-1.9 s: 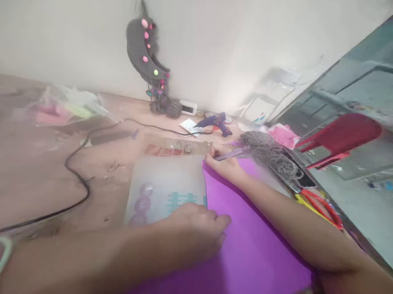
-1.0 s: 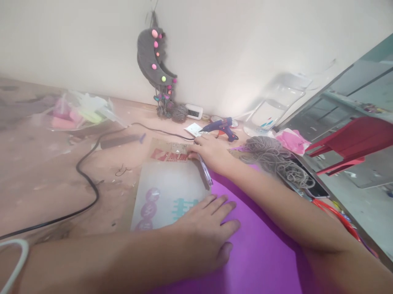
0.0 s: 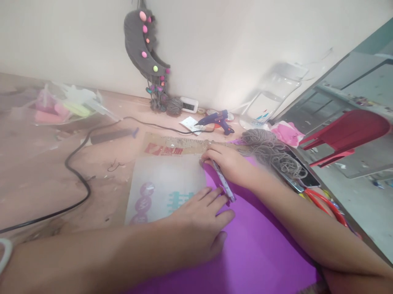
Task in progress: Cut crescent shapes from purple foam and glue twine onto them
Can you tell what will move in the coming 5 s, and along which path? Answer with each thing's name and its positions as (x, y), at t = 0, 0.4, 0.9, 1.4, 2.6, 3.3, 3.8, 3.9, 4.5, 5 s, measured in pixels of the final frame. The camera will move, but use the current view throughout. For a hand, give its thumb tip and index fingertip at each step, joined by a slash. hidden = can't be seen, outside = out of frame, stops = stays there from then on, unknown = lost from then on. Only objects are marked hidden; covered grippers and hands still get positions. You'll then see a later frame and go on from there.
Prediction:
translucent purple pen: (223, 181) (219, 178) (239, 150) (245, 151) (227, 151) (227, 152) (227, 152) (227, 152) (215, 145) (227, 162)
small round metal coin: (202, 162) (200, 159) (194, 137) (194, 137) (194, 137) (194, 137) (194, 137) (194, 137) (194, 137) (204, 149)
left hand: (223, 233)/(232, 216) (223, 230)/(230, 215) (223, 231)/(231, 214) (225, 232)/(229, 216) (219, 235)/(221, 231) (219, 234)/(221, 229) (220, 234)/(225, 228) (220, 235)/(224, 230) (226, 234)/(230, 207) (226, 233)/(230, 205)
right hand: (206, 160)/(204, 163) (204, 157)/(202, 160) (213, 142)/(205, 154) (220, 140)/(216, 149) (203, 153)/(213, 157) (206, 153)/(215, 157) (206, 153)/(214, 157) (207, 154)/(216, 157) (201, 137)/(198, 135) (207, 152)/(206, 151)

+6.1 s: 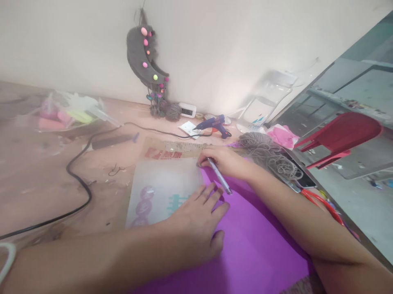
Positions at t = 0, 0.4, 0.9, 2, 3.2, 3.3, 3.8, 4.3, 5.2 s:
translucent purple pen: (219, 176) (207, 169) (241, 151) (211, 174) (213, 172) (209, 170) (238, 147) (241, 153) (229, 161)
small round metal coin: (200, 164) (194, 156) (194, 155) (199, 163) (200, 163) (197, 160) (196, 151) stops
left hand: (224, 233)/(227, 206) (222, 234)/(226, 206) (225, 233)/(228, 205) (223, 233)/(227, 206) (224, 235)/(228, 207) (224, 234)/(228, 207) (225, 235)/(229, 207) (226, 240)/(228, 234) (224, 256)/(225, 245)
right hand: (203, 163)/(201, 166) (195, 154)/(195, 154) (218, 142)/(212, 154) (201, 164)/(203, 162) (200, 162)/(201, 161) (199, 160)/(199, 158) (220, 137)/(206, 158) (221, 140)/(205, 155) (206, 163)/(214, 161)

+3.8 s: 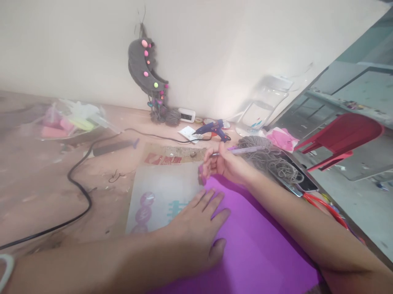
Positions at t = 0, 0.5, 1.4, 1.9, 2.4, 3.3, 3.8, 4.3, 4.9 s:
translucent purple pen: (236, 151) (240, 157) (229, 165) (227, 156) (224, 157) (225, 159) (225, 158) (227, 159) (230, 157)
left hand: (226, 242)/(230, 212) (226, 246)/(229, 240) (226, 263)/(227, 251) (227, 266)/(227, 255) (231, 263)/(233, 240) (229, 265)/(229, 247) (227, 266)/(228, 250) (227, 266)/(228, 248) (230, 265)/(226, 257)
right hand: (218, 141)/(206, 162) (220, 145)/(204, 159) (205, 167)/(213, 165) (203, 160)/(213, 162) (202, 161)/(212, 163) (204, 160)/(213, 163) (202, 159)/(213, 163) (206, 160)/(216, 163) (209, 163)/(218, 163)

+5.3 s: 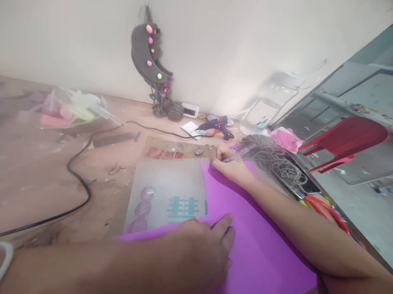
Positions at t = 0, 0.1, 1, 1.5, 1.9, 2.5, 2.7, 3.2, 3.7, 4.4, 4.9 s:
translucent purple pen: (235, 155) (234, 155) (244, 162) (210, 161) (235, 181) (216, 177) (229, 178) (235, 182) (230, 177) (234, 159) (240, 158)
small round metal coin: (198, 152) (198, 152) (198, 152) (197, 152) (213, 169) (200, 163) (208, 167) (214, 172) (211, 167) (191, 154) (191, 154)
left hand: (230, 261)/(228, 245) (231, 261)/(232, 239) (224, 262)/(221, 254) (226, 257)/(233, 228) (226, 254)/(237, 219) (226, 255)/(236, 218) (227, 257)/(236, 218) (227, 256)/(236, 218) (229, 257)/(236, 217) (226, 259)/(235, 218) (230, 255)/(233, 235)
right hand: (214, 161)/(224, 162) (214, 162)/(223, 162) (217, 159)/(225, 164) (196, 153)/(196, 153) (217, 170)/(216, 173) (205, 163)/(201, 165) (207, 168)/(205, 170) (216, 172)/(213, 175) (214, 166)/(212, 169) (224, 144)/(203, 159) (215, 147)/(213, 156)

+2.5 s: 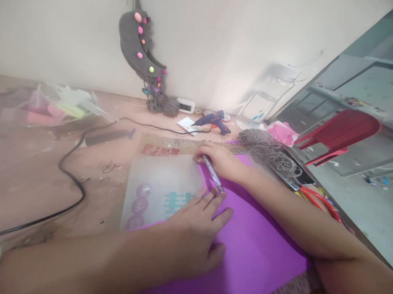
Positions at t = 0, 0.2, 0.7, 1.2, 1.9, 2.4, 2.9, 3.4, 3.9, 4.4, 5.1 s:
translucent purple pen: (212, 172) (226, 173) (231, 177) (226, 172) (229, 153) (236, 153) (225, 153) (222, 153) (223, 153) (224, 153) (232, 152)
small round metal coin: (196, 159) (204, 163) (211, 167) (208, 163) (187, 150) stops
left hand: (223, 247)/(232, 212) (224, 248)/(232, 212) (223, 248)/(232, 211) (226, 249)/(232, 210) (223, 250)/(232, 211) (227, 247)/(230, 227) (221, 247)/(229, 228) (221, 246)/(230, 227) stops
right hand: (202, 158)/(198, 161) (204, 164)/(202, 166) (212, 168)/(210, 170) (210, 162)/(208, 164) (220, 138)/(199, 155) (210, 143)/(209, 152) (200, 152)/(211, 157) (197, 154)/(209, 157) (198, 154)/(209, 157) (203, 154)/(212, 157) (207, 146)/(211, 151)

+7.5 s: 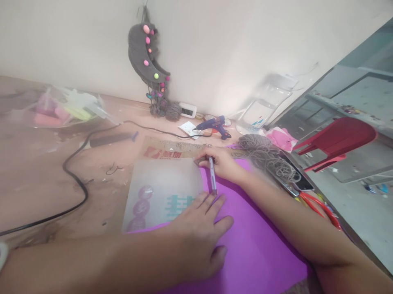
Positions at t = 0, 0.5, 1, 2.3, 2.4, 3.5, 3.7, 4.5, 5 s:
translucent purple pen: (212, 175) (218, 174) (223, 173) (238, 151) (235, 153) (206, 154) (217, 158) (230, 158) (227, 158)
small round metal coin: (197, 162) (199, 164) (206, 164) (188, 154) stops
left hand: (224, 248)/(230, 222) (226, 250)/(231, 223) (226, 250)/(231, 222) (227, 251)/(232, 224) (226, 251)/(232, 225) (228, 253)/(233, 225) (228, 251)/(234, 225) (232, 260)/(231, 247) (231, 252)/(231, 225)
right hand: (203, 162)/(200, 161) (202, 167)/(201, 165) (206, 167)/(204, 165) (215, 146)/(205, 155) (217, 145)/(204, 154) (195, 147)/(200, 145) (199, 146)/(209, 150) (205, 155)/(213, 158) (203, 157)/(214, 162)

